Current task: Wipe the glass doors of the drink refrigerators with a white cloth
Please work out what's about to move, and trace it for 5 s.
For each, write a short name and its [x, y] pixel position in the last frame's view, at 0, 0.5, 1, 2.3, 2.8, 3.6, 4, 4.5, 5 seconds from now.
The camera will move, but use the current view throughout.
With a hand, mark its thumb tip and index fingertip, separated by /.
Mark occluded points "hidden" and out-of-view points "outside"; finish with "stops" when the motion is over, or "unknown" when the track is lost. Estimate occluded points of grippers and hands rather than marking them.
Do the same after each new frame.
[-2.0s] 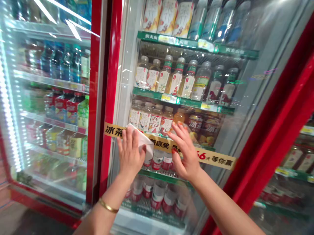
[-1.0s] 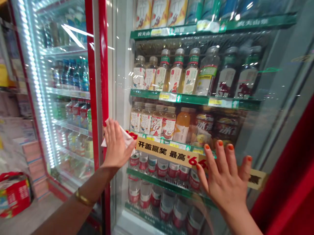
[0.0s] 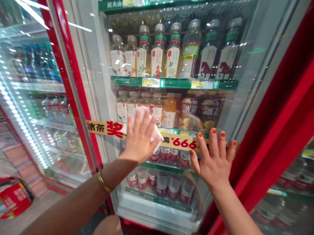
white cloth: [144, 128] [149, 144] [158, 147] [156, 138] [156, 150] [131, 134] [126, 131] [142, 143] [137, 150]
left hand: [157, 138]/[151, 117] [161, 156]/[153, 136] [167, 158]/[173, 143] [169, 149]/[161, 125] [169, 160]/[169, 141] [147, 144]/[131, 125] [142, 140]/[124, 124] [154, 150]/[143, 132] [151, 154]/[141, 136]

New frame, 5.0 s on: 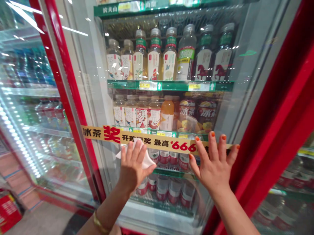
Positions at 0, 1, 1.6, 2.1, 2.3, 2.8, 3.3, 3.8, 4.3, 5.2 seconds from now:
white cloth: [136, 155] [122, 153] [131, 138] [143, 130] [128, 125] [135, 156] [140, 166] [145, 180] [143, 183] [151, 176]
left hand: [151, 159]/[140, 141] [136, 146]/[115, 134] [145, 146]/[128, 128] [169, 146]/[156, 120] [155, 135]/[139, 110] [147, 164]/[145, 147] [157, 174]/[156, 160] [155, 182]/[144, 169] [156, 183]/[140, 172] [164, 182]/[153, 165]
right hand: [189, 153]/[196, 139] [189, 153]/[196, 138] [189, 153]/[196, 138] [187, 152]/[199, 138] [186, 152]/[199, 137] [187, 152]/[206, 136] [190, 163]/[196, 151] [190, 172]/[195, 159] stops

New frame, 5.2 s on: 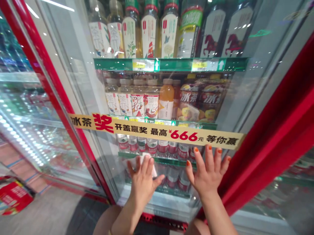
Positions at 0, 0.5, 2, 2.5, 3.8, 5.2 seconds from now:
white cloth: [148, 166] [140, 164] [124, 140] [110, 138] [141, 112] [198, 130]
left hand: [162, 171]/[150, 155] [152, 164]/[138, 151] [147, 149]/[130, 128] [135, 145]/[117, 123] [164, 133]/[157, 101] [135, 112]/[119, 86]
right hand: [188, 160]/[195, 150] [187, 160]/[195, 150] [188, 163]/[196, 151] [194, 139]/[201, 120] [192, 138]/[204, 121] [171, 156]/[187, 123]

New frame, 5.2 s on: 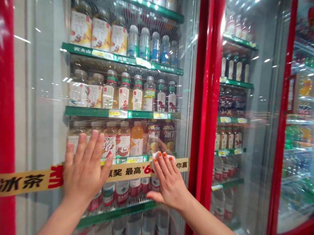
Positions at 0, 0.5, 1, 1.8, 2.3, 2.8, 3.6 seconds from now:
white cloth: [163, 163] [165, 165] [173, 157] [153, 155] [151, 159] [130, 152] [109, 146]
left hand: [110, 155]/[102, 136] [113, 158]/[103, 138] [113, 158]/[102, 138] [113, 159]/[102, 138] [103, 166]/[97, 148] [101, 171]/[85, 153] [97, 174]/[81, 156]
right hand: [145, 195]/[155, 158] [144, 189]/[153, 156] [150, 177]/[163, 148] [133, 187]/[138, 151] [135, 197]/[128, 160] [115, 188]/[106, 153] [101, 168]/[92, 143]

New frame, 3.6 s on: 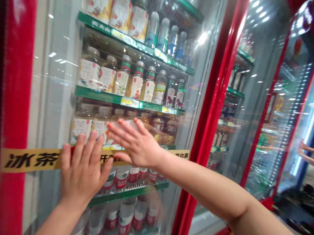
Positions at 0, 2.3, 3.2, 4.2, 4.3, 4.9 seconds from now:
white cloth: [128, 131] [169, 191] [180, 178] [142, 154] [123, 186] [111, 171]
left hand: [114, 156]/[104, 138] [111, 176]/[109, 157] [110, 198]/[109, 186] [107, 202]/[79, 198] [103, 204]/[76, 201] [101, 217]/[62, 219]
right hand: [120, 151]/[113, 127] [147, 196]/[170, 181] [163, 178]/[177, 165] [125, 176]/[124, 156] [116, 201]/[104, 187] [99, 190]/[76, 182]

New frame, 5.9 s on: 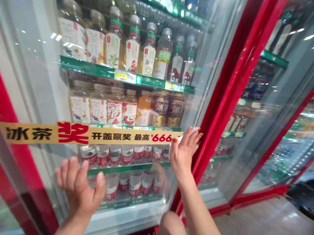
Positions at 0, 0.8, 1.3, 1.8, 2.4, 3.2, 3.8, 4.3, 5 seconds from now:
white cloth: [186, 140] [172, 162] [168, 147] [177, 157] [180, 146] [160, 158] [179, 154] [174, 148] [159, 161]
left hand: [102, 174]/[85, 166] [122, 163]/[118, 147] [122, 160]/[115, 146] [123, 159]/[117, 147] [122, 159]/[118, 148] [121, 162]/[118, 149] [111, 168]/[108, 150] [112, 166]/[108, 151] [99, 171]/[90, 159]
right hand: [165, 144]/[180, 131] [164, 161]/[177, 149] [154, 154]/[167, 139] [170, 150]/[188, 142] [163, 146]/[180, 137] [151, 161]/[163, 148] [167, 152]/[184, 144] [160, 149]/[177, 138] [146, 162]/[156, 147]

